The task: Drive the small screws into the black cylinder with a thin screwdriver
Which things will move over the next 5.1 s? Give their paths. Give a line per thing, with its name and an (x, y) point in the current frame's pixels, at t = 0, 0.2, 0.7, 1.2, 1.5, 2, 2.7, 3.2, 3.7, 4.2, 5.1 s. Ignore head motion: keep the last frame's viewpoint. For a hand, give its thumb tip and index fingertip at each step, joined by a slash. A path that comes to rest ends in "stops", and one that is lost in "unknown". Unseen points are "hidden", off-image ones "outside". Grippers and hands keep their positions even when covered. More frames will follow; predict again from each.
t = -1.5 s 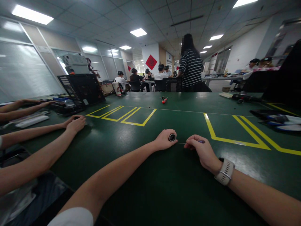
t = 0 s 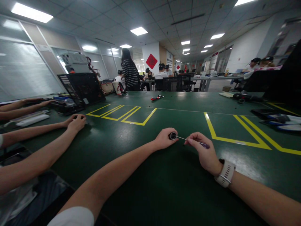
thin screwdriver with purple handle: (194, 142) (189, 144) (185, 139) (189, 146) (185, 140) (187, 139) (186, 139) (185, 140) (186, 140) (186, 139) (190, 139)
right hand: (188, 139)/(188, 141) (183, 144)/(182, 145) (188, 138)/(187, 140) (183, 145)/(183, 148) (188, 138)/(187, 140) (187, 138)/(187, 141) (188, 137)/(189, 138) (186, 138)/(187, 140) (185, 139)/(186, 141) (187, 137)/(188, 138) (193, 136)/(194, 138)

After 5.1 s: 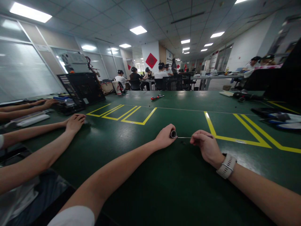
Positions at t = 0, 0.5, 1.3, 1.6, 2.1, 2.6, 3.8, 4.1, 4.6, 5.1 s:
thin screwdriver with purple handle: (190, 138) (193, 140) (187, 139) (187, 138) (187, 140) (190, 138) (195, 133) (193, 135) (181, 134) (174, 129)
black cylinder with metal shaft: (173, 134) (173, 135) (175, 139) (174, 138) (175, 141) (174, 137) (172, 131) (176, 140) (176, 140) (174, 137)
left hand: (177, 138)/(175, 132) (177, 139)/(176, 137) (177, 141)/(177, 141) (177, 140)/(176, 140) (175, 142)/(177, 141) (178, 140)/(176, 139) (173, 132)/(175, 132) (178, 145)/(183, 140) (166, 125)/(169, 123) (166, 125)/(168, 124)
right hand: (193, 135)/(194, 137) (187, 139)/(186, 142) (189, 137)/(189, 140) (189, 137)/(189, 141) (189, 137)/(189, 140) (192, 136)/(193, 138) (190, 132)/(189, 132) (186, 134)/(184, 135) (174, 146)/(175, 139) (176, 139)/(173, 139)

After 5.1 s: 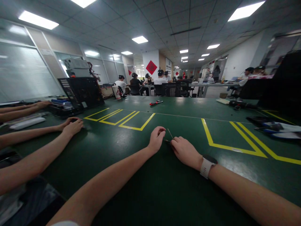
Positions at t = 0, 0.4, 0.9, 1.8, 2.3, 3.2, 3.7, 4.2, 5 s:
thin screwdriver with purple handle: (172, 136) (200, 126) (217, 124) (267, 123) (236, 127) (178, 135) (182, 135) (181, 142) (181, 142)
black cylinder with metal shaft: (172, 144) (198, 132) (213, 128) (217, 131) stops
black cylinder with metal shaft: hidden hidden hidden hidden hidden (174, 137) (170, 137) (167, 139) (167, 138)
left hand: (164, 131)/(165, 131) (169, 134)/(169, 133) (170, 134)/(171, 135) (171, 134)/(171, 134) (171, 135)/(171, 136) (175, 147)/(177, 135) (174, 143)/(171, 135) (175, 144)/(171, 141) (175, 143)/(170, 141)
right hand: (173, 146)/(171, 147) (199, 134)/(198, 135) (214, 129)/(213, 132) (269, 122)/(265, 121) unknown

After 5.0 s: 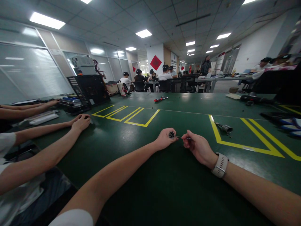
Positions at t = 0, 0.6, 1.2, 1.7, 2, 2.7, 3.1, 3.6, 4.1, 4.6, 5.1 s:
right hand: (187, 131)/(183, 138) (186, 134)/(182, 139) (186, 136)/(182, 139) (186, 136)/(183, 137) (187, 136)/(183, 137) (186, 135)/(183, 136) (185, 136)/(182, 137) (187, 136)/(184, 138) (186, 137)/(183, 138) (189, 136)/(185, 137) (189, 137)/(187, 139)

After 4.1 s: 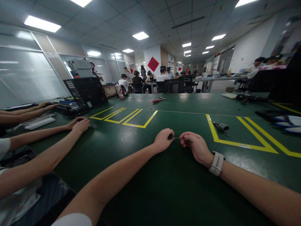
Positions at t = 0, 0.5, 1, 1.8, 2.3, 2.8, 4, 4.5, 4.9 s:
black cylinder with metal shaft: (170, 136) (170, 136) (172, 138) (172, 138) (171, 138) (171, 137) (170, 135) (170, 135) (166, 132)
left hand: (173, 138)/(173, 138) (174, 139)/(173, 138) (173, 139)/(174, 140) (173, 139)/(174, 140) (172, 139)/(174, 139) (172, 138)/(173, 139) (172, 138)/(172, 137) (172, 138)/(172, 137) (168, 134)/(166, 130)
right hand: (184, 137)/(181, 138) (186, 135)/(183, 136) (187, 137)/(184, 138) (188, 136)/(185, 139) (187, 137)/(185, 139) (186, 136)/(184, 139) (189, 136)/(187, 139) (188, 133)/(185, 135) (175, 141)/(174, 137)

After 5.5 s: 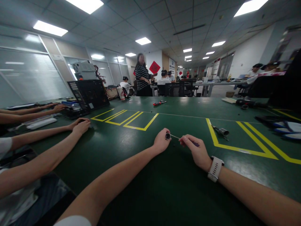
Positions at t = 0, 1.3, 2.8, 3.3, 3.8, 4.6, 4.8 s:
thin screwdriver with purple handle: (184, 140) (181, 141) (180, 141) (182, 141) (186, 142) (184, 143) (181, 145)
right hand: (182, 138)/(179, 142) (182, 139)/(181, 142) (180, 140)/(180, 143) (184, 138)/(183, 141) (186, 139)/(186, 142) (178, 142)/(177, 145) (176, 145)/(174, 147)

